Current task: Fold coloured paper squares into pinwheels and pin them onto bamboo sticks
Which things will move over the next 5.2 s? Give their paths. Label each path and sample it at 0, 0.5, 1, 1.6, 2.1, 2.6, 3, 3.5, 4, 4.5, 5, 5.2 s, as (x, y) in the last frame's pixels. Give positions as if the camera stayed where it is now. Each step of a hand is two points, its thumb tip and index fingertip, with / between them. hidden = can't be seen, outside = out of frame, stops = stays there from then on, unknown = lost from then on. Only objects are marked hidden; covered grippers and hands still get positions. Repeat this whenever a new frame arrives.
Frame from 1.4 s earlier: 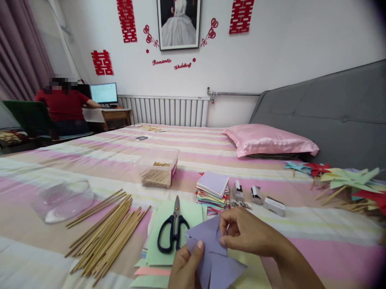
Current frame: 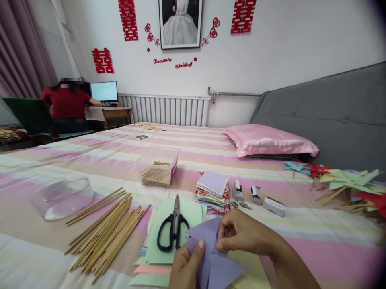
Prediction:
lavender paper square: (212, 253) (212, 253) (213, 251) (207, 246) (203, 244) (215, 229) (211, 225) (203, 225) (206, 224) (217, 229) (215, 229) (214, 229)
left hand: (205, 239)/(211, 243) (207, 240)/(213, 244) (212, 248)/(216, 246) (209, 243)/(206, 242) (205, 241)/(204, 241) (222, 227)/(221, 231) (214, 223)/(213, 229) (205, 223)/(204, 224) (208, 223)/(206, 217) (220, 227)/(217, 221) (220, 227)/(218, 227) (218, 226)/(216, 227)
right hand: (220, 251)/(219, 249) (218, 252)/(218, 248) (217, 252)/(218, 248) (214, 240)/(209, 225) (209, 234)/(199, 204) (222, 215)/(216, 199) (223, 209)/(217, 191) (245, 246)/(223, 235) (237, 252)/(217, 247) (233, 249)/(225, 244) (225, 243)/(224, 243) (226, 238)/(224, 241)

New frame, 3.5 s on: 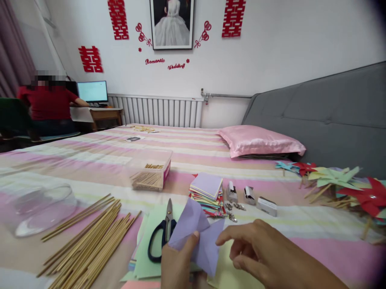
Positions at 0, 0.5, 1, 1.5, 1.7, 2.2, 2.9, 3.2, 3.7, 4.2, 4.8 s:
lavender paper square: (197, 233) (200, 232) (211, 237) (209, 237) (208, 237) (208, 237) (209, 238) (209, 239) (211, 239) (209, 238) (219, 244)
left hand: (199, 230)/(197, 231) (202, 230)/(199, 223) (215, 234)/(211, 227) (214, 234)/(212, 234) (213, 234)/(211, 235) (211, 234)/(210, 233) (212, 238)/(210, 244) (213, 239)/(211, 245) (215, 240)/(213, 248) (213, 236)/(212, 240) (218, 238)/(222, 238)
right hand: (240, 254)/(217, 243) (233, 262)/(211, 257) (228, 258)/(220, 253) (220, 251)/(218, 252) (220, 247)/(219, 249) (224, 257)/(222, 250) (218, 238)/(224, 249) (217, 237)/(224, 249) (217, 238)/(227, 249) (218, 239)/(227, 240) (227, 234)/(227, 211)

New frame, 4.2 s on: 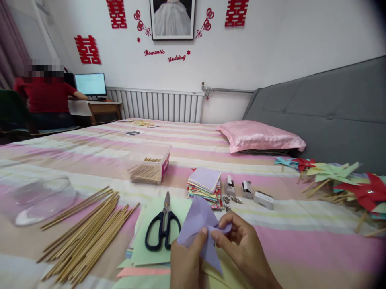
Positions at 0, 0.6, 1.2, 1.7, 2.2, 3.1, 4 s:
lavender paper square: (204, 229) (213, 234) (216, 246) (215, 245) (212, 241) (192, 225) (200, 226)
left hand: (208, 227)/(206, 231) (212, 229)/(216, 229) (220, 242)/(220, 245) (217, 237)/(214, 238) (216, 235)/(212, 237) (192, 221)/(189, 220) (203, 226)/(200, 237)
right hand: (212, 230)/(221, 231) (222, 225)/(222, 204) (221, 242)/(216, 212) (221, 236)/(215, 210) (221, 221)/(220, 209) (212, 249)/(201, 235) (207, 235)/(211, 246)

